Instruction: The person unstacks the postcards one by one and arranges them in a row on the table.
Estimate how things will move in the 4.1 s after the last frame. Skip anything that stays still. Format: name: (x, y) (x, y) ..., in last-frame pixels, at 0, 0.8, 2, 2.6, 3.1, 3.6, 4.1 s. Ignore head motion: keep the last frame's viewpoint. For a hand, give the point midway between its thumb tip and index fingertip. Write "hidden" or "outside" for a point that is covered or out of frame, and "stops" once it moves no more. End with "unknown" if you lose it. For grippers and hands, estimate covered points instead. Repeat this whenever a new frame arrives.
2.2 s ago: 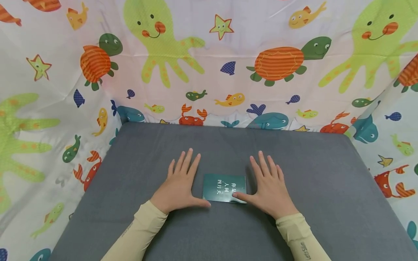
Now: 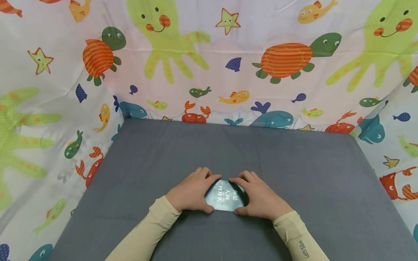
teal postcard with large white characters: (225, 196) (226, 196) (159, 163) (145, 162) stops
white postcard with red characters: hidden hidden (213, 199) (213, 199) (213, 199) (221, 195) (224, 196)
left hand: (219, 191) (220, 190) (165, 161) (153, 158) (168, 160) (215, 189) (217, 191)
right hand: (232, 194) (233, 195) (177, 163) (166, 161) (178, 160) (226, 185) (233, 194)

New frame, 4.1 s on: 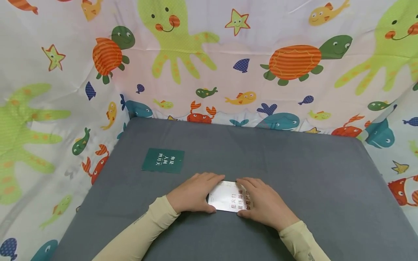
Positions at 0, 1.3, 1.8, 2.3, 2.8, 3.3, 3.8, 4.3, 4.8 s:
white postcard with red characters: (230, 196) (208, 172) (198, 166) (197, 166) (197, 166) (206, 166) stops
teal postcard with two small text lines: hidden (229, 198) (229, 198) (229, 198) (229, 198) (229, 198) (230, 197) (231, 197) (238, 182)
left hand: (222, 191) (203, 168) (195, 162) (195, 161) (195, 161) (213, 177) (220, 193) (221, 192) (229, 178)
right hand: (238, 195) (218, 172) (210, 165) (209, 165) (209, 164) (227, 174) (238, 196) (240, 196) (249, 182)

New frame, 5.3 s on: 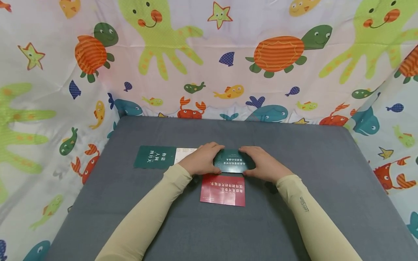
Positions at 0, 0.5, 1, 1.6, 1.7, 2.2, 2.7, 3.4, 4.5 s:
red postcard: (223, 190) (223, 190) (223, 190) (222, 188) (222, 188) (222, 189) (223, 189) (230, 183) (273, 162)
left hand: (225, 159) (223, 159) (224, 158) (213, 182) (214, 183) (214, 185) (215, 187) (224, 180) (264, 160)
right hand: (242, 160) (241, 160) (240, 159) (228, 186) (228, 187) (228, 189) (229, 189) (237, 183) (279, 161)

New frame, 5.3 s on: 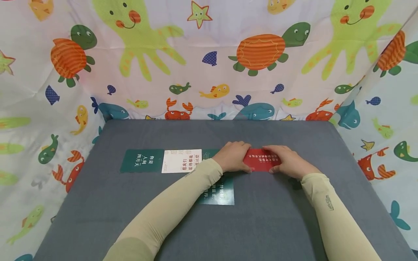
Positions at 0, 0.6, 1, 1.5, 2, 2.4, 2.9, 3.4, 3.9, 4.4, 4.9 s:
teal postcard with three text lines: (217, 191) (217, 191) (217, 191) (217, 191) (210, 190) (210, 190) (209, 190) (209, 192) (213, 188) (275, 165) (303, 161)
left hand: (253, 158) (253, 158) (253, 158) (216, 175) (202, 187) (202, 188) (203, 189) (204, 191) (210, 185) (265, 162) (292, 158)
right hand: (266, 159) (266, 160) (265, 158) (226, 180) (218, 191) (218, 192) (218, 192) (218, 192) (223, 187) (279, 162) (304, 158)

